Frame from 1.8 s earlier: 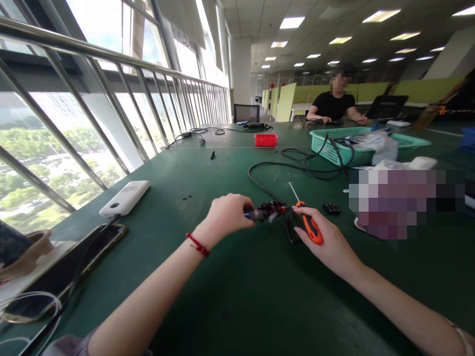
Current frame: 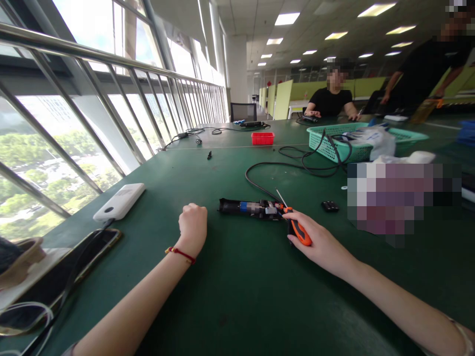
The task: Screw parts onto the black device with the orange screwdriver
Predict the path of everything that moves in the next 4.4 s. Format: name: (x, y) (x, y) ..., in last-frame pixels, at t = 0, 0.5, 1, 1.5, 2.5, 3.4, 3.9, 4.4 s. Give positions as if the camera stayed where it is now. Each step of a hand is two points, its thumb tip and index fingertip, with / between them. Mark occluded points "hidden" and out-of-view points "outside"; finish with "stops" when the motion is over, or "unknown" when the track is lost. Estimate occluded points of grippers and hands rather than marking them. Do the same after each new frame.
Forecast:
left hand: (193, 216)/(198, 218) (215, 232)/(224, 232) (264, 240)/(264, 242) (264, 240)/(266, 241) (264, 213)/(266, 215) (265, 247)/(270, 244) (264, 250)/(264, 252) (268, 216)/(271, 215)
right hand: (290, 239)/(283, 220) (290, 238)/(283, 220) (290, 238)/(283, 219) (289, 242)/(281, 236) (293, 232)/(289, 219) (292, 236)/(286, 222) (293, 235)/(287, 221) (289, 237)/(283, 224)

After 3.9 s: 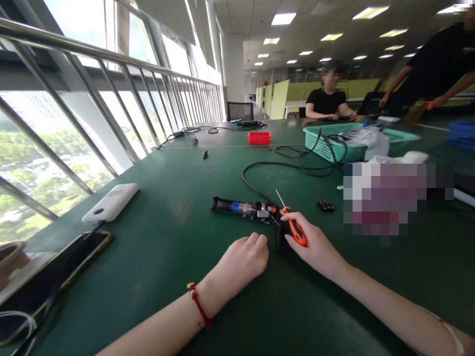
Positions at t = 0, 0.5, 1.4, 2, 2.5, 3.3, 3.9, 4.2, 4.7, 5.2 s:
orange and black screwdriver: (292, 224) (290, 227) (294, 224) (311, 235) (315, 239) (310, 236) (309, 234) (309, 233) (307, 229) (307, 235)
left hand: (260, 252)/(261, 253) (264, 217)/(267, 215) (262, 220)/(266, 216) (256, 221)/(262, 207) (253, 220)/(247, 205) (253, 221)/(247, 206) (253, 220)/(247, 206) (250, 224)/(248, 205) stops
right hand: (289, 236)/(283, 222) (285, 238)/(279, 225) (286, 233)/(284, 214) (310, 236)/(305, 234) (317, 236)/(308, 242) (312, 233)/(304, 238) (315, 232)/(303, 235) (314, 232)/(315, 226) (322, 230)/(307, 223) (314, 236)/(312, 228)

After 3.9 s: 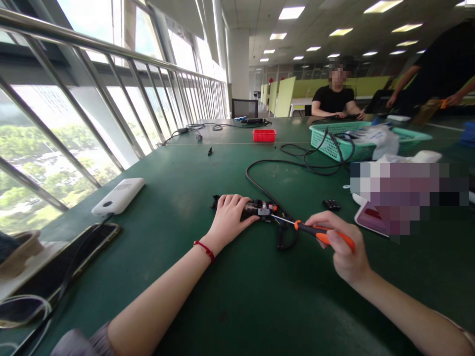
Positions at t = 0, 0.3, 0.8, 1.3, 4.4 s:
left hand: (257, 216)/(251, 202) (254, 220)/(253, 202) (254, 220)/(252, 202) (254, 220)/(252, 202) (215, 250)/(211, 224)
right hand: (322, 229)/(309, 232) (320, 229)/(322, 223) (329, 227)/(314, 220) (320, 233)/(318, 225) (313, 237)/(314, 229)

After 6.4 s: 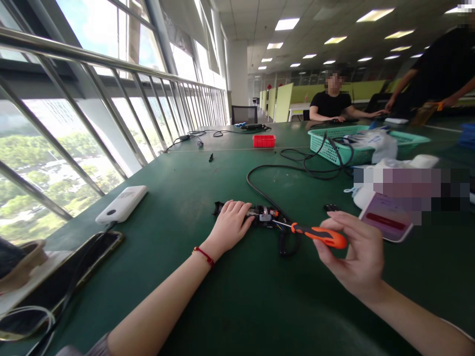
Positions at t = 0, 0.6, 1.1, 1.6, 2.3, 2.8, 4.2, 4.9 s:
right hand: (315, 239)/(323, 224) (316, 240)/(326, 224) (314, 242)/(319, 230) (311, 244)/(313, 236) (314, 244)/(317, 232) (313, 243)/(313, 235) (315, 247)/(319, 231) (312, 246)/(313, 235)

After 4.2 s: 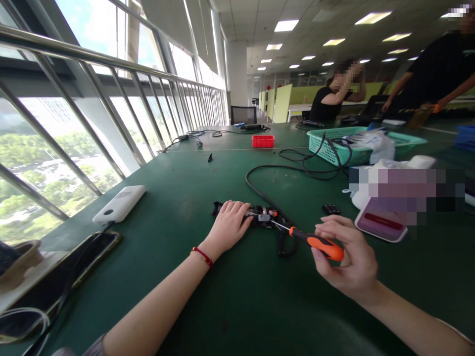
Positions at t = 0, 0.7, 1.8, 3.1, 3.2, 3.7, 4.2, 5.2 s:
right hand: (314, 248)/(318, 232) (311, 247)/(312, 235) (310, 250)/(308, 240) (307, 253)/(304, 245) (307, 252)/(304, 243) (308, 249)/(312, 235) (307, 250)/(310, 238) (307, 250)/(313, 235)

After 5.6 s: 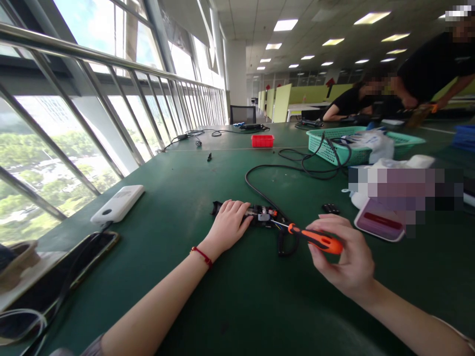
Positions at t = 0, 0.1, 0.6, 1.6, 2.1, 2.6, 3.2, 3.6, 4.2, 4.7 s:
orange and black screwdriver: (307, 234) (306, 234) (310, 243) (307, 241) (310, 242) (308, 238) (306, 248) (286, 268) (283, 278) (283, 270)
black corded device: (246, 212) (246, 212) (247, 212) (246, 212) (247, 212) (247, 212) (244, 214) (235, 220) (138, 204) (140, 203)
left hand: (252, 217)/(253, 207) (252, 216)/(252, 207) (253, 216)/(252, 207) (252, 217)/(252, 207) (252, 216)/(252, 208) (252, 216)/(252, 207) (251, 220)/(249, 213) (242, 225)/(232, 226) (150, 211)/(129, 211) (145, 211)/(128, 208)
right hand: (310, 246)/(317, 231) (309, 248)/(316, 232) (307, 247)/(309, 236) (308, 248)/(311, 235) (305, 248)/(308, 236) (307, 246)/(312, 234) (300, 254)/(298, 243) (287, 281)/(273, 271) (286, 293)/(267, 283) (283, 282)/(270, 274)

